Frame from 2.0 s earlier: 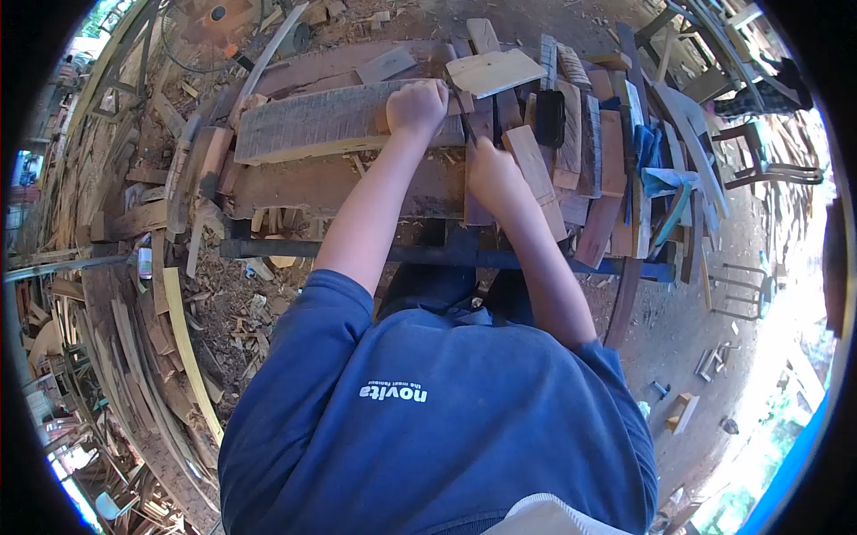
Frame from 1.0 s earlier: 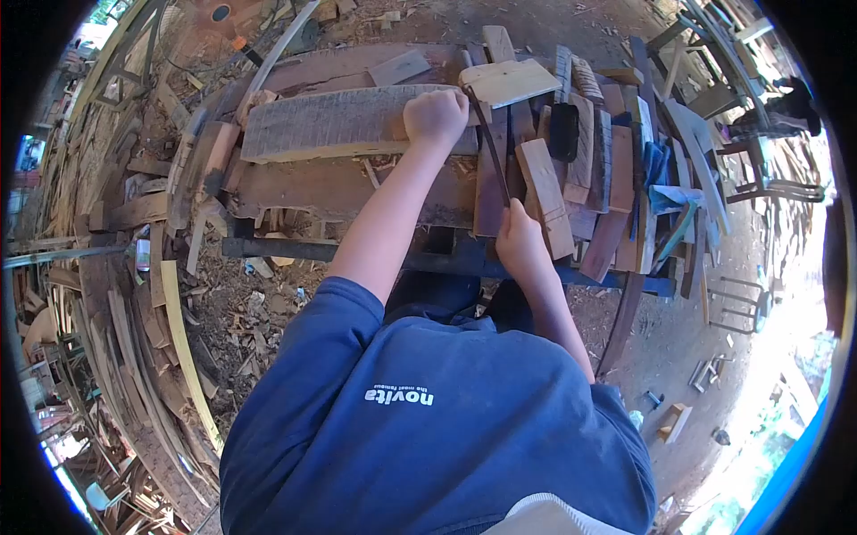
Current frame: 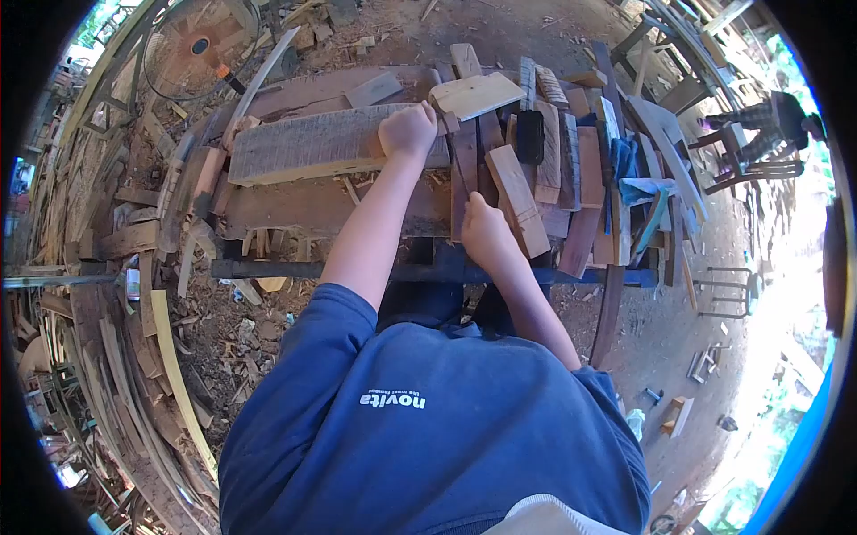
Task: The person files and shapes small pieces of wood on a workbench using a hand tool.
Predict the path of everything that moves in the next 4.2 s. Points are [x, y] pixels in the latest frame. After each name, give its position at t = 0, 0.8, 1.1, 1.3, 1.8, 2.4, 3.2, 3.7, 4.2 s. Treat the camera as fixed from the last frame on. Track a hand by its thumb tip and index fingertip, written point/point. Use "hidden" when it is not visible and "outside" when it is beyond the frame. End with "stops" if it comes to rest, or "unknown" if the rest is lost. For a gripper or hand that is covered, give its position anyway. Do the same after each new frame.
long thin metal saw blade: [455, 159] [451, 132] [465, 156] [451, 126] [464, 155] [470, 156] [461, 154] [446, 119] [450, 155]
right hand: [467, 205]/[472, 211] [463, 167]/[466, 171] [485, 214]/[489, 217] [464, 162]/[466, 165] [482, 211]/[486, 212] [504, 210]/[504, 204] [481, 211]/[484, 213] [456, 152]/[459, 153] [454, 210]/[459, 210]

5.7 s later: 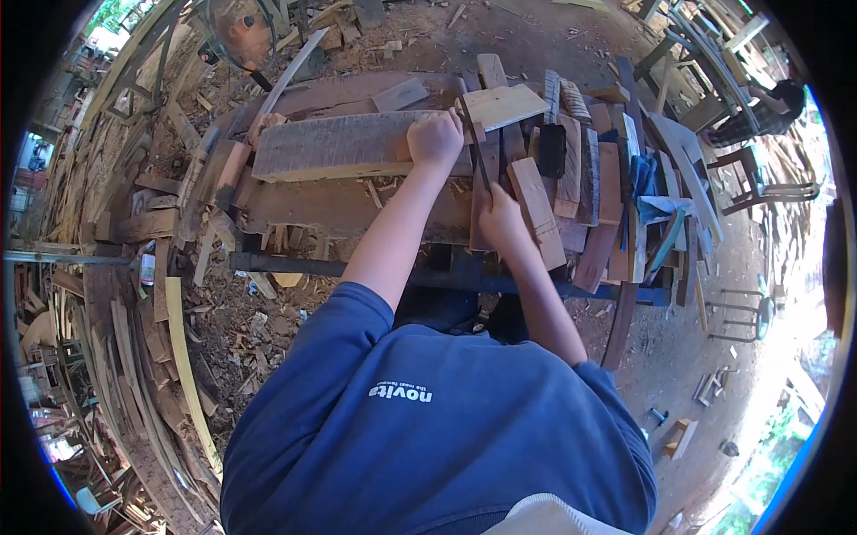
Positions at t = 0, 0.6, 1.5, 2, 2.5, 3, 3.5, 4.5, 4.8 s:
long thin metal saw blade: [477, 147] [484, 163] [478, 152] [480, 166] [518, 126] [508, 107] [507, 113] [480, 159] [484, 168]
small flat gray wood block: [399, 96] [399, 96] [399, 96] [405, 92] [425, 78] [430, 116] [427, 121] [425, 131] [425, 131]
left hand: [454, 110]/[445, 128] [453, 109]/[445, 127] [442, 105]/[437, 111] [415, 109]/[395, 81] [422, 97]/[409, 67] [424, 128]/[423, 102] [449, 111]/[437, 111] [437, 124]/[436, 116] [438, 124]/[435, 112]
right hand: [486, 192]/[487, 188] [497, 215]/[500, 208] [486, 201]/[489, 202] [487, 203]/[492, 206] [502, 177]/[505, 178] [476, 148]/[476, 145] [486, 144]/[497, 141] [491, 222]/[497, 218] [493, 225]/[499, 223]

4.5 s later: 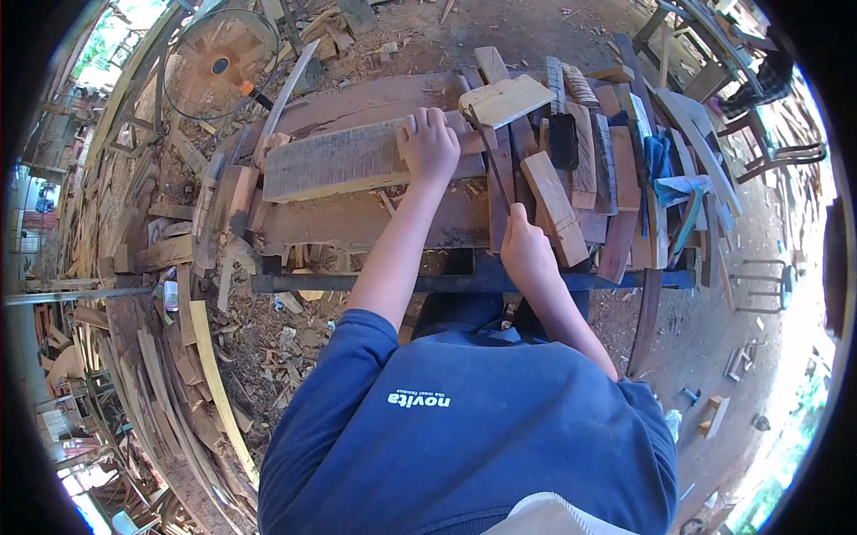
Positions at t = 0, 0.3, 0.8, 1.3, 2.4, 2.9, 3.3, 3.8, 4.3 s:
long thin metal saw blade: [491, 160] [497, 169] [498, 181] [495, 169] [483, 139] [479, 122] [495, 165] [500, 176] [495, 158]
right hand: [509, 225]/[515, 219] [511, 228]/[517, 224] [514, 248]/[519, 237] [515, 240]/[518, 230] [505, 191]/[508, 186] [498, 174]/[502, 175] [511, 231]/[516, 225] [515, 242]/[518, 234] [516, 217]/[520, 215]

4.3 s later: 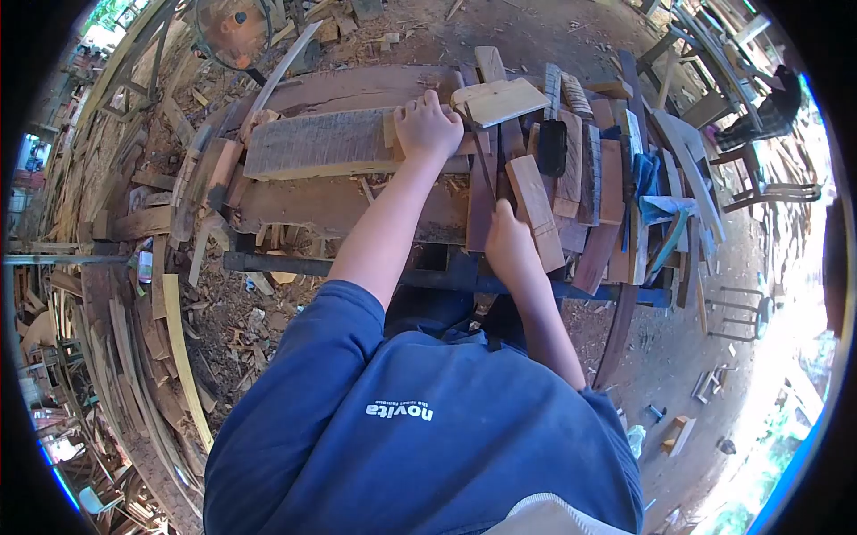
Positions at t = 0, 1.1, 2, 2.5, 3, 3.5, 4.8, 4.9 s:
long thin metal saw blade: [481, 155] [473, 133] [479, 146] [484, 172] [474, 126] [470, 113] [475, 152] [479, 169]
right hand: [495, 218]/[499, 216] [489, 188]/[492, 185] [490, 205]/[493, 204] [493, 240]/[497, 234] [490, 180]/[491, 175] [480, 169]/[486, 156] [486, 210]/[490, 209] [490, 231]/[494, 228]

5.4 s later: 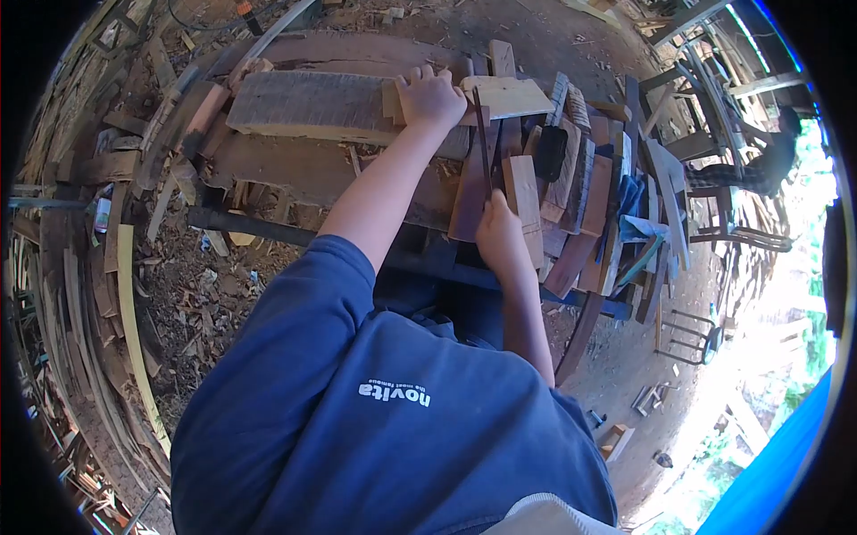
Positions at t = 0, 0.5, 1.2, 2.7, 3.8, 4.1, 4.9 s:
long thin metal saw blade: [483, 143] [480, 111] [481, 120] [486, 149] [481, 120] [483, 141] [482, 151]
left hand: [451, 88]/[443, 80] [454, 89]/[445, 75] [453, 89]/[443, 78] [480, 119]/[447, 94] [466, 155]/[460, 97] [465, 156]/[459, 98] [360, 278]/[354, 276]
right hand: [489, 203]/[490, 199] [485, 161]/[487, 158] [484, 186]/[486, 179] [491, 211]/[492, 210] [488, 184]/[490, 182] [484, 206]/[489, 203] [483, 212]/[487, 211]

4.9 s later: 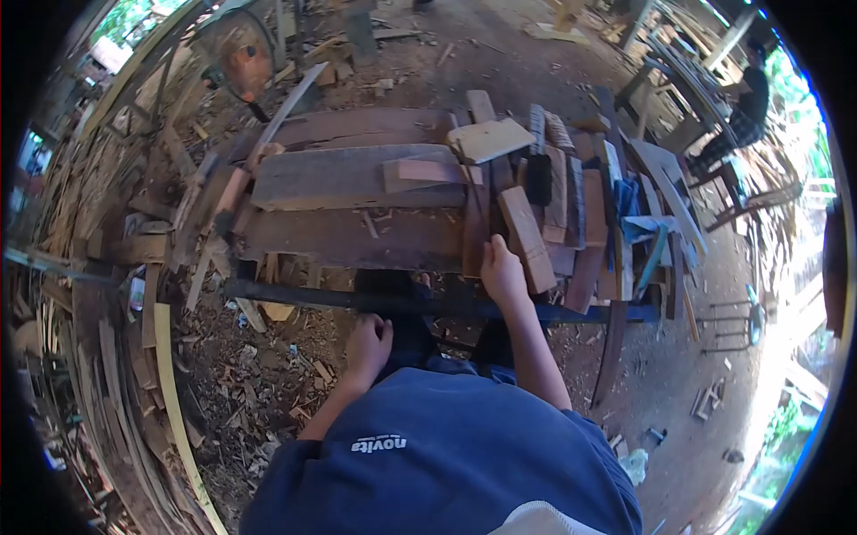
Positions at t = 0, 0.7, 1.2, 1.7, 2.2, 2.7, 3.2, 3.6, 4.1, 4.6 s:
left hand: [388, 326]/[382, 325] [402, 272]/[396, 257] [413, 274]/[409, 254] [416, 272]/[413, 253] [465, 277]/[454, 278] [446, 186]/[442, 163] [438, 166]/[440, 155] [445, 155]/[437, 154] stops

